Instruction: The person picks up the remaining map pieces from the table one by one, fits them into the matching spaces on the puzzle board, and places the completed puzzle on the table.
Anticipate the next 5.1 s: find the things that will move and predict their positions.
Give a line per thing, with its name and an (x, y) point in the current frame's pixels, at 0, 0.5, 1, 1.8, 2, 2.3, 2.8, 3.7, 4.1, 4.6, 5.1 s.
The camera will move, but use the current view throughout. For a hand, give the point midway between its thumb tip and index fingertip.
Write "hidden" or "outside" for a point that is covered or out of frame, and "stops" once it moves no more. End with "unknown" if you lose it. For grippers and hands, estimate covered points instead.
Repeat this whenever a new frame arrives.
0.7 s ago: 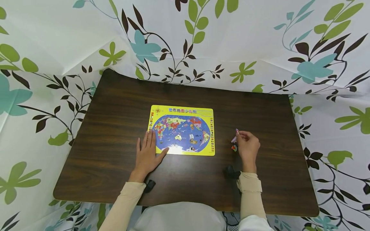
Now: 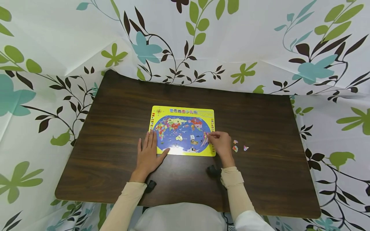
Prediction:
right hand: (208, 135) (206, 139) (206, 138) (203, 142) (203, 141) (203, 141) (203, 139) (203, 138) (203, 143) (202, 145) (206, 139)

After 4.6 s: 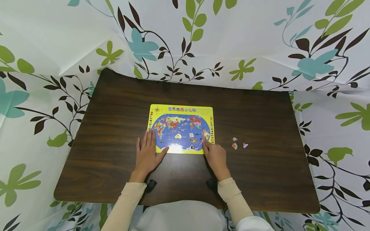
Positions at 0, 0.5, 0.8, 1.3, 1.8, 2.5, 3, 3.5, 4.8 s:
small pink and yellow map piece: (235, 139) (235, 139) (235, 139) (235, 139) (235, 139) (235, 139) (234, 139) (214, 132) (205, 131)
right hand: (201, 143) (205, 137) (205, 138) (206, 137) (228, 136) (235, 139) (234, 140) (214, 132) (205, 129)

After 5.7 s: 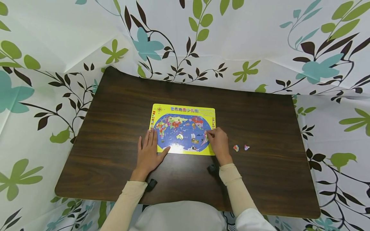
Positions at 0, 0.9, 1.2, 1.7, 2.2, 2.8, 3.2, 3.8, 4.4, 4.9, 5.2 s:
orange multicolored map piece: (236, 148) (236, 148) (236, 148) (236, 148) (236, 148) (237, 146) (237, 146) (236, 146) (236, 146) (233, 145) (223, 141)
right hand: (206, 133) (206, 135) (207, 135) (207, 138) (215, 137) (238, 147) (238, 148) (238, 147) (236, 147) (234, 146) (225, 142)

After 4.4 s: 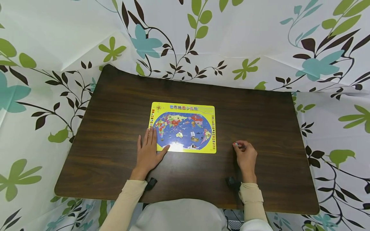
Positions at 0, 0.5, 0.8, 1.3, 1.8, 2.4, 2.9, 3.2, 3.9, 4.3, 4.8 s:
orange multicolored map piece: (235, 144) (233, 143) (223, 140) (201, 133) (167, 131) (161, 130) stops
right hand: (236, 145) (233, 144) (224, 140) (201, 134) (165, 131) (158, 131) stops

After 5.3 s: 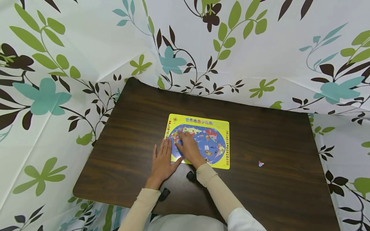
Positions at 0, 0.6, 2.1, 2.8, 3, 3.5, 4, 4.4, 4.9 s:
triangular pink map piece: (261, 164) (261, 164) hidden (259, 161) (251, 155) (200, 142) (177, 142) stops
right hand: (174, 139) (189, 138) (262, 164) (258, 162) (250, 155) (198, 143) (175, 144) stops

